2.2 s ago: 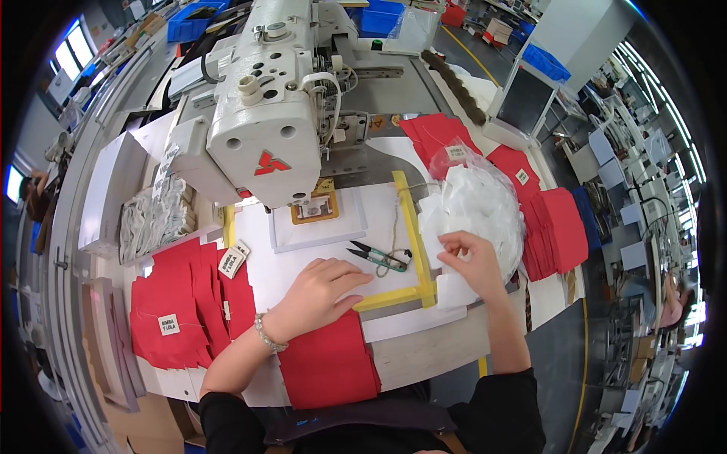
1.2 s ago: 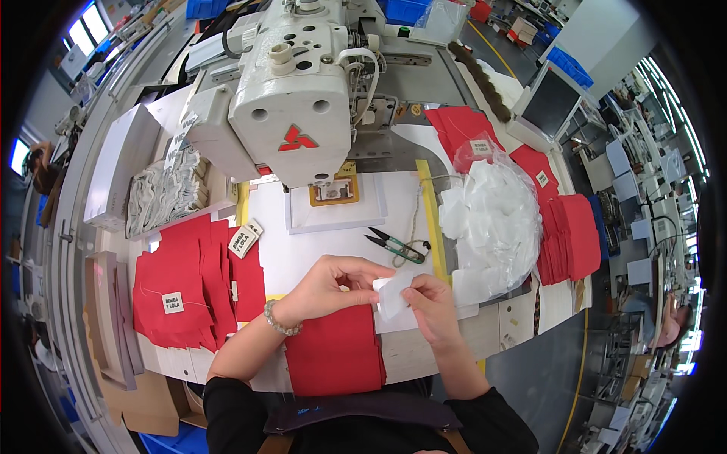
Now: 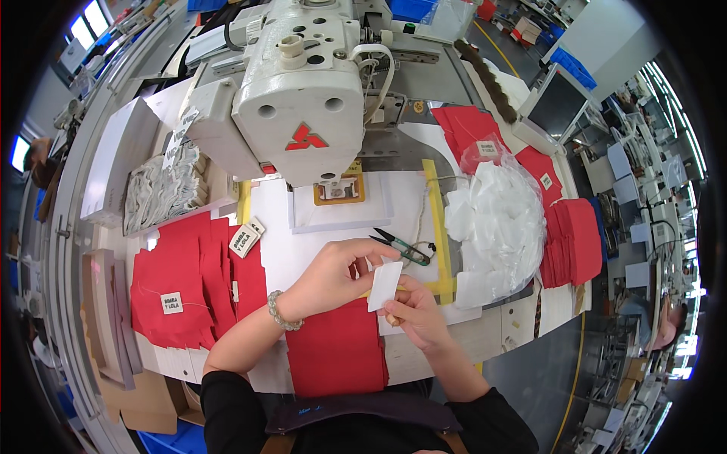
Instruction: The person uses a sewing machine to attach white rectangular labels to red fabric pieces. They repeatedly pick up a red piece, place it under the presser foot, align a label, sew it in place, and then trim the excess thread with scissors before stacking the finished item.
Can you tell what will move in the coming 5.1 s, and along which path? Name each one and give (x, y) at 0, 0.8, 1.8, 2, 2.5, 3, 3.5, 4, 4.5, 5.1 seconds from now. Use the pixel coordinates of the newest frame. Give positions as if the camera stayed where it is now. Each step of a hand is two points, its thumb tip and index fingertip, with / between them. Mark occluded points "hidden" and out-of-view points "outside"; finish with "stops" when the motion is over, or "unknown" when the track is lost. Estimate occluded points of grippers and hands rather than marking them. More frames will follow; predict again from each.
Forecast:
green and black thread snips: (403, 247) (403, 247) (403, 247) (403, 247) hidden hidden hidden (408, 238) (441, 240) (444, 228)
thin white backing piece: (383, 284) (368, 246) (353, 221) (349, 216) (340, 193) stops
thin white backing piece: (386, 285) (453, 246) hidden hidden hidden hidden hidden hidden hidden hidden
left hand: (375, 277)/(394, 255) (367, 260)/(381, 240) (344, 250)/(358, 226) (342, 252)/(354, 229) (343, 256)/(348, 220) (356, 252)/(349, 213) (371, 238)/(352, 191) (353, 260)/(353, 229) (339, 326)/(342, 322) (337, 327)/(341, 323)
right hand: (386, 300)/(380, 285) (460, 250)/(452, 253) (371, 221)/(367, 215) (371, 224)/(366, 217) (368, 231)/(362, 207) (363, 232)/(361, 208) (362, 235)/(359, 208) (404, 246)/(409, 231) (438, 249)/(439, 244) (402, 324)/(401, 309)

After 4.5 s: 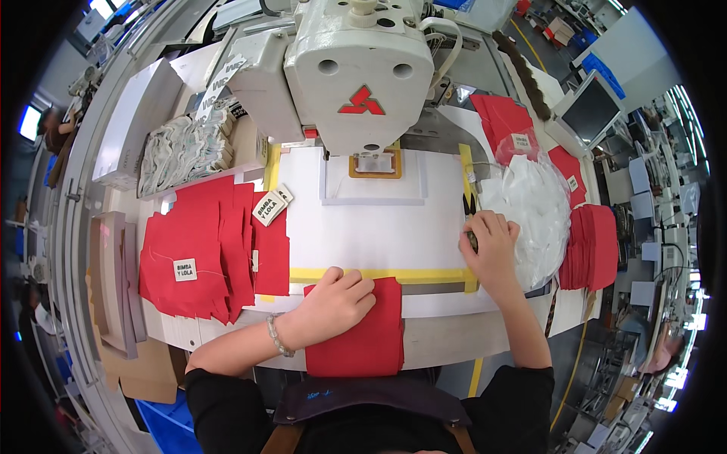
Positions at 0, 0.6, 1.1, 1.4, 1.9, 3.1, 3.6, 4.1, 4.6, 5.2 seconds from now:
red fabric piece: (354, 329) (355, 329) (436, 220) (440, 208) (398, 179) (374, 179) stops
left hand: (360, 304)/(363, 300) (358, 305)/(363, 302) (424, 270)/(442, 228) (395, 232)/(406, 221) (355, 205)/(364, 189) (338, 214)/(329, 196) stops
right hand: (466, 235)/(468, 230) (424, 308)/(427, 292) (449, 247)/(459, 203) (457, 232)/(470, 188) (428, 203)/(431, 157) (410, 206)/(405, 187) (413, 204)/(410, 190) (415, 203)/(412, 190) (416, 203)/(414, 192) (433, 203)/(416, 192)

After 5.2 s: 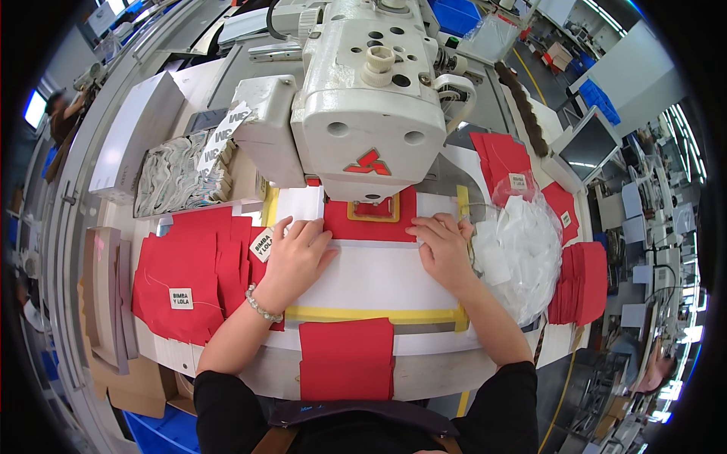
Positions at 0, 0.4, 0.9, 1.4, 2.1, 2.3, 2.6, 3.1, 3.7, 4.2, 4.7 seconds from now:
Bimba y Lola label: (262, 245) (262, 245) (262, 245) (262, 245) (266, 241) (254, 240) (344, 271) (366, 209) (369, 208) (368, 207) (376, 205)
left hand: (331, 251)/(327, 236) (331, 250)/(325, 235) (330, 250)/(323, 240) (328, 251)/(325, 237) (273, 250)/(267, 226) (270, 247)/(260, 220) (350, 283)/(353, 251) (353, 248)/(353, 223) (380, 262)/(373, 218) (383, 265)/(374, 221) (387, 258)/(376, 211)
right hand: (428, 243)/(412, 233) (428, 243)/(411, 232) (423, 245)/(412, 237) (422, 246)/(413, 237) (423, 243)/(414, 236) (420, 245)/(412, 234) (364, 275)/(358, 266) (384, 222)/(377, 214) (386, 215)/(384, 212) (386, 217)/(382, 210) (395, 232)/(388, 215)

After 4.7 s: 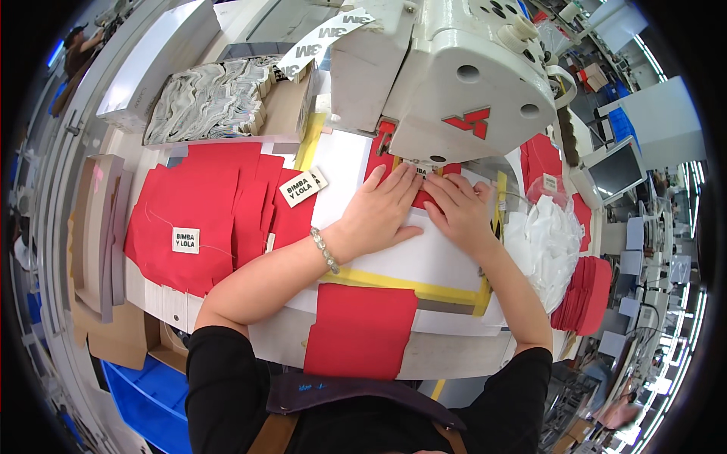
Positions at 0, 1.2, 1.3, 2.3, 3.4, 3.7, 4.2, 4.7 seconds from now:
red fabric piece: (416, 185) (410, 189) (411, 188) (395, 169) (386, 183) stops
Bimba y Lola label: (421, 170) (416, 172) (416, 171) (407, 161) (391, 166) stops
left hand: (418, 228)/(417, 177) (386, 207)/(380, 165) (386, 208)/(379, 165) (376, 189)/(377, 147) (360, 189)/(373, 170) (369, 183)/(378, 172) (365, 179)/(388, 177) (366, 183)/(377, 172)
right hand: (429, 203)/(427, 184) (428, 199)/(414, 179) (428, 200)/(413, 179) (421, 182)/(410, 164) (415, 204)/(403, 189) (417, 202)/(407, 190) (415, 200)/(405, 177) (414, 199)/(408, 185)

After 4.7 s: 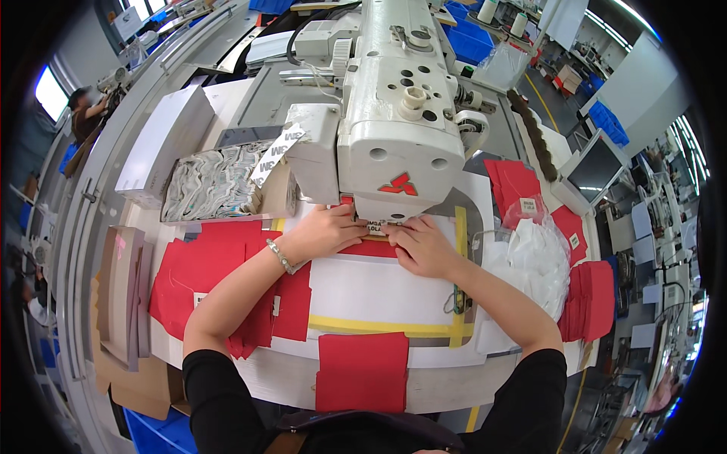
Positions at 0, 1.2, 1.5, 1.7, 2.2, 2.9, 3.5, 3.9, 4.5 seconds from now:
green and black thread snips: (459, 297) (459, 297) (459, 297) (459, 297) (459, 297) (459, 297) (459, 297) (459, 297) (484, 282)
red fabric piece: (373, 243) (373, 237) (372, 229) (372, 230) (372, 228) (392, 231) (388, 271) stops
Bimba y Lola label: (376, 228) (381, 226) hidden hidden hidden (393, 225) (388, 285) stops
left hand: (355, 244)/(364, 233) (354, 236)/(372, 227) (351, 228)/(369, 218) (353, 229)/(370, 218) (345, 253)/(349, 237) (370, 252)/(363, 254) (353, 316)/(361, 307) (351, 316)/(365, 306) (351, 317)/(367, 305)
right hand: (399, 251)/(392, 240) (400, 246)/(399, 241) (400, 229)/(405, 227) (397, 233)/(404, 228) (411, 247)/(408, 242) (436, 250)/(434, 249) (435, 319)/(435, 315) (467, 290)/(485, 282) (490, 275)/(481, 278)

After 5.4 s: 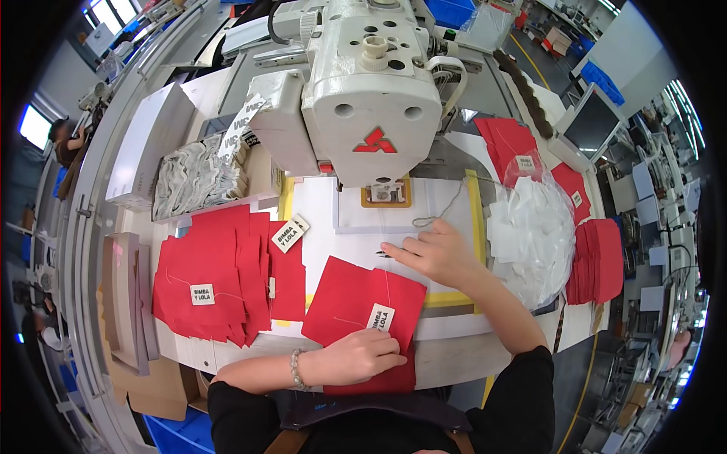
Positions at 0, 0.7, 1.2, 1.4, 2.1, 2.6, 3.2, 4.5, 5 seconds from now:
green and black thread snips: (395, 255) (395, 254) (446, 229) (454, 234) (451, 257) (441, 266) stops
red fabric piece: (363, 309) (364, 305) (236, 229) (192, 266) (203, 274) stops
Bimba y Lola label: (381, 319) (380, 319) (246, 287) (189, 266) (187, 296) stops
thin white backing piece: hidden hidden hidden hidden hidden (503, 300) (506, 280) (388, 205) (386, 201)
left hand: (378, 363)/(404, 357) (372, 351)/(394, 344) (191, 248)/(192, 236) (145, 294)/(147, 287) (252, 261)/(245, 250) (368, 282)/(374, 271) (392, 290)/(400, 280) (381, 256)/(387, 218) (383, 264)/(381, 212)
right hand: (409, 253)/(389, 246) (402, 256)/(392, 246) (441, 235)/(440, 221) (449, 240)/(449, 224) (450, 265)/(454, 241) (510, 280)/(512, 272) (497, 282)/(500, 286) (415, 244)/(404, 224) (415, 240)/(405, 216)

